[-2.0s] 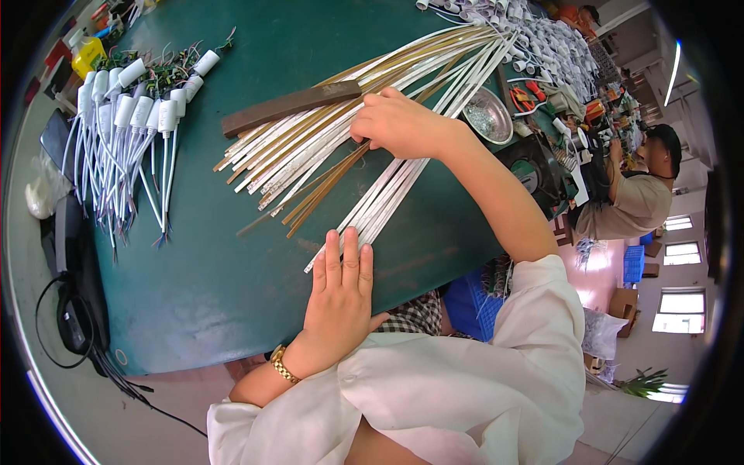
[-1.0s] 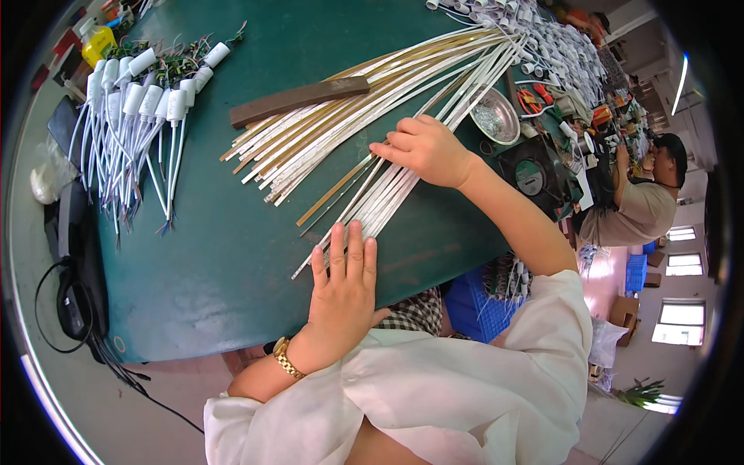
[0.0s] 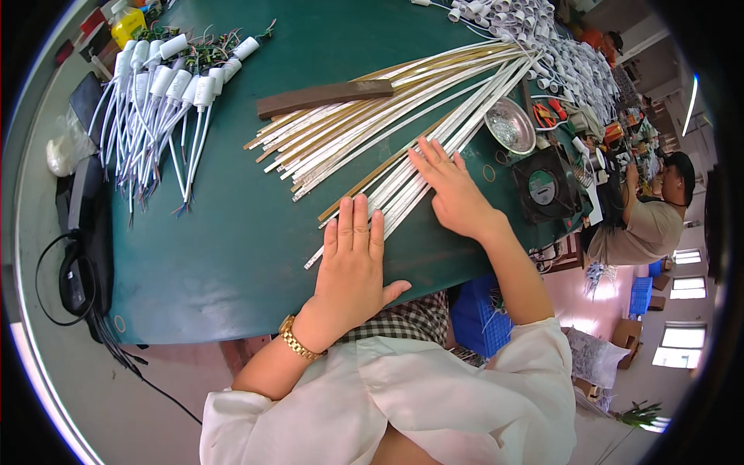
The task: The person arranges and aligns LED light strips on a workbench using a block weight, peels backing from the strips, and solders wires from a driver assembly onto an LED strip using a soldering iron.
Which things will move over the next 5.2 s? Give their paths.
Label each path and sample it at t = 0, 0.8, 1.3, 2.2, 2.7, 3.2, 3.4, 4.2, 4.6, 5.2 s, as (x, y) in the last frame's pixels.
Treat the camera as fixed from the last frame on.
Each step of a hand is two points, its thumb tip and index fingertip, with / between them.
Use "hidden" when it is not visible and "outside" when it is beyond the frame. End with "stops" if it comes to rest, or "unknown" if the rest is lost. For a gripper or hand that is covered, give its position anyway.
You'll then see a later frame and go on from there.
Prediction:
bunch of white LED strips: (418, 165) (411, 183) (441, 138) (422, 155) (422, 150) (425, 150) (427, 144) (436, 145) (438, 138) (425, 131)
left hand: (404, 284)/(374, 212) (402, 289)/(373, 213) (405, 289)/(376, 214) (273, 299)/(252, 228) (360, 282)/(296, 204) (356, 265)/(289, 203) (361, 274)/(298, 211) (350, 230)/(336, 166) (379, 257)/(351, 176) (386, 277)/(368, 201)
right hand: (441, 188)/(412, 152) (395, 163)/(389, 157) (386, 166)/(360, 153) (381, 223)/(359, 171) (378, 236)/(364, 170) (383, 244)/(363, 171) (373, 236)/(365, 156) (363, 206)/(363, 136) (380, 190)/(378, 134) (392, 195)/(389, 156)

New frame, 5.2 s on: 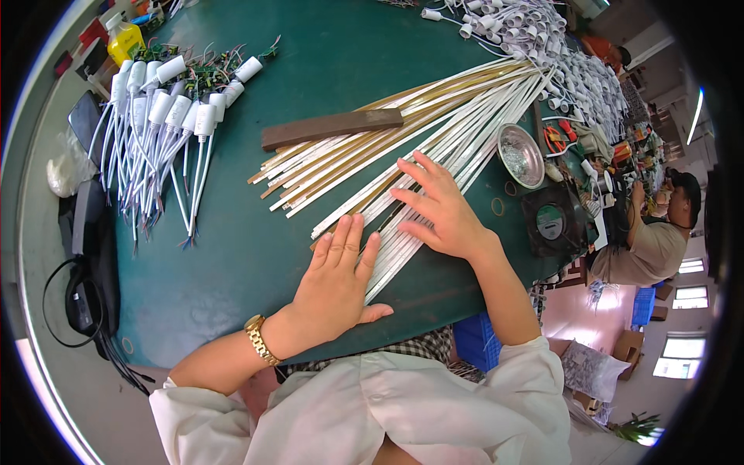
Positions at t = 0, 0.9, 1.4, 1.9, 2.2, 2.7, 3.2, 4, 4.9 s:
bunch of white LED strips: (436, 165) (415, 186) (417, 177) (432, 178) (434, 174) (437, 185) (448, 185) (417, 197) (417, 184)
left hand: (391, 311)/(375, 237) (394, 323)/(371, 242) (393, 320)/(370, 236) (401, 302)/(388, 228) (401, 299)/(378, 226) (390, 300)/(365, 216) (393, 275)/(349, 199) (396, 267)/(355, 196) (398, 272)/(356, 199)
right hand: (400, 229)/(397, 190) (381, 172)/(385, 172) (376, 167)/(354, 138) (378, 160)/(365, 115) (373, 159)/(363, 110) (377, 157)/(379, 110) (349, 168)/(381, 114) (363, 162)/(383, 111) (378, 137)/(389, 102)

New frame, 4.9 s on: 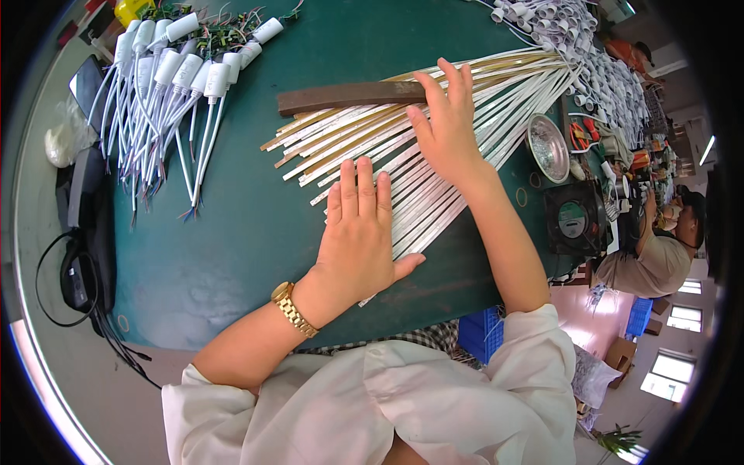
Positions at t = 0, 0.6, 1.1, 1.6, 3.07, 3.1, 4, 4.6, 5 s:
brown block weight: (351, 94) (350, 90) (445, 162) (418, 188) (427, 200) stops
bunch of white LED strips: (453, 165) (475, 144) stops
bundle of white wired driver assemblies: (169, 79) (169, 79) (169, 79) (169, 79) (183, 76) (189, 74) (188, 77) (209, 106) (188, 108)
left hand: (415, 256)/(377, 175) (415, 255)/(381, 178) (411, 255)/(375, 177) (411, 254)/(375, 176) (164, 73)/(125, 65) (171, 71)/(129, 65) (163, 120)/(140, 86) (185, 167)/(189, 111) (159, 171)/(137, 166)
right hand: (405, 111)/(419, 75) (390, 100)/(385, 81) (469, 212)/(482, 183) (423, 232)/(445, 201) (348, 304)/(347, 247) (351, 303)/(350, 247) (345, 302)/(346, 245) stops

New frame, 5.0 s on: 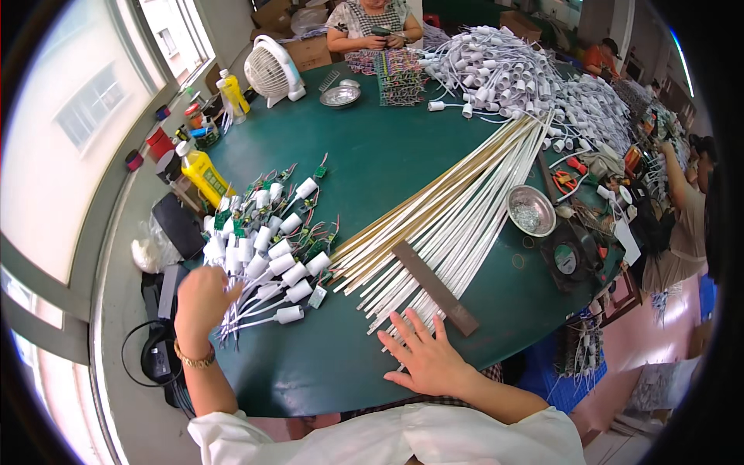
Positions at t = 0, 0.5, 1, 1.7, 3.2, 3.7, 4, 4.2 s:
single white driver assembly with cable: (306, 189) (305, 180) (318, 234) (359, 370) (335, 369) (342, 368) (331, 376) (329, 382)
green soldering gun: hidden hidden hidden hidden (610, 255) (624, 335) (574, 368) (541, 385)
left hand: (242, 288)/(224, 284) (326, 172)/(317, 164) (368, 295)/(378, 272) (402, 380)/(405, 378) (393, 378)/(386, 377) (396, 380)/(400, 377) (385, 380)/(389, 378) (380, 390)/(382, 388)
right hand: (387, 375)/(383, 333) (383, 377)/(393, 324) (394, 378)/(399, 343) (417, 374)/(416, 369) (597, 259)/(603, 268) (604, 330)/(613, 320) (542, 375)/(556, 357) (503, 399)/(518, 378)

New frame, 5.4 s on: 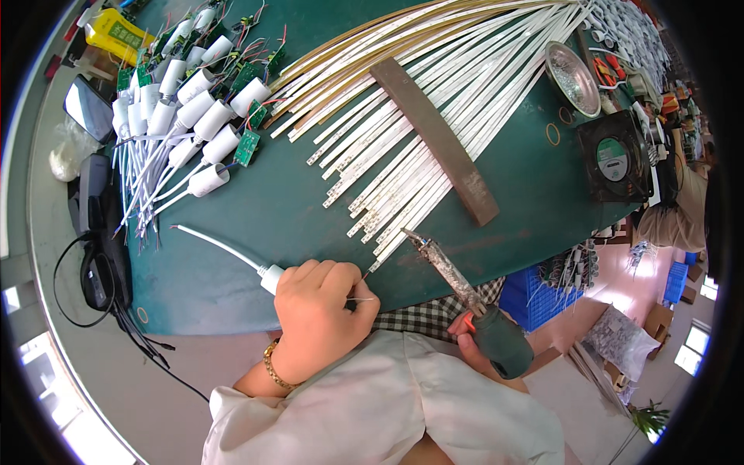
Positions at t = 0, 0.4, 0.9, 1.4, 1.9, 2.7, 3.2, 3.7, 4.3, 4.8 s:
green soldering gun: (489, 324) (487, 330) (476, 346) (484, 348) (500, 339) (508, 327) (486, 346) (471, 353) (482, 349) (502, 334)
right hand: (450, 339)/(450, 324) (448, 344)/(450, 340) (447, 359)/(457, 341) (457, 353)/(463, 346) (463, 344)/(470, 335) (464, 335)/(464, 322) (454, 356)/(460, 347) (452, 363)/(457, 346) (460, 363)/(466, 349) (460, 356)/(464, 339)

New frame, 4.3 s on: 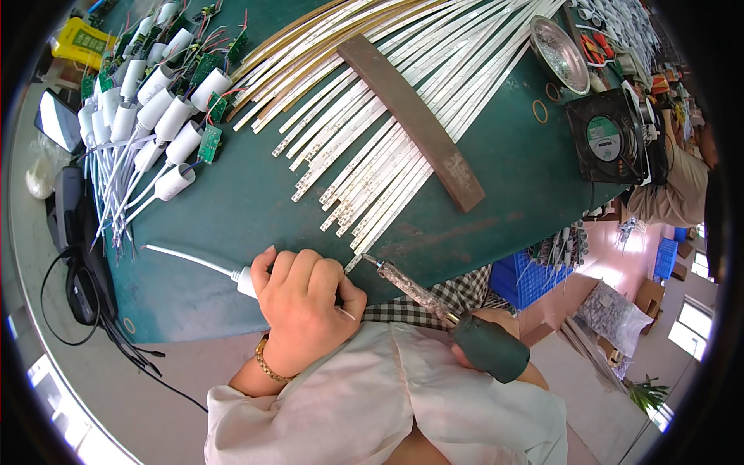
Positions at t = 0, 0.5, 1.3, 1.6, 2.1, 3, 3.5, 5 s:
single white driver assembly with cable: (249, 282) (249, 283) (243, 269) (240, 272) (239, 273) (240, 275) (240, 265) (236, 255)
green soldering gun: (474, 336) (494, 319) (481, 314) (474, 317) (471, 321) (475, 327) (478, 328) (483, 325)
left hand: (331, 280)/(333, 284) (334, 278)/(334, 282) (339, 279)/(346, 268) (329, 273)/(334, 273) (330, 282)/(332, 281) (333, 287)/(338, 286) (331, 280)/(334, 278) (330, 267)/(333, 272)
right hand: (452, 350)/(458, 337) (452, 344)/(455, 326) (443, 330)/(443, 314) (432, 337)/(435, 318) (437, 332)/(439, 322) (436, 343)/(444, 330) (441, 343)/(452, 328) (444, 339)/(443, 327)

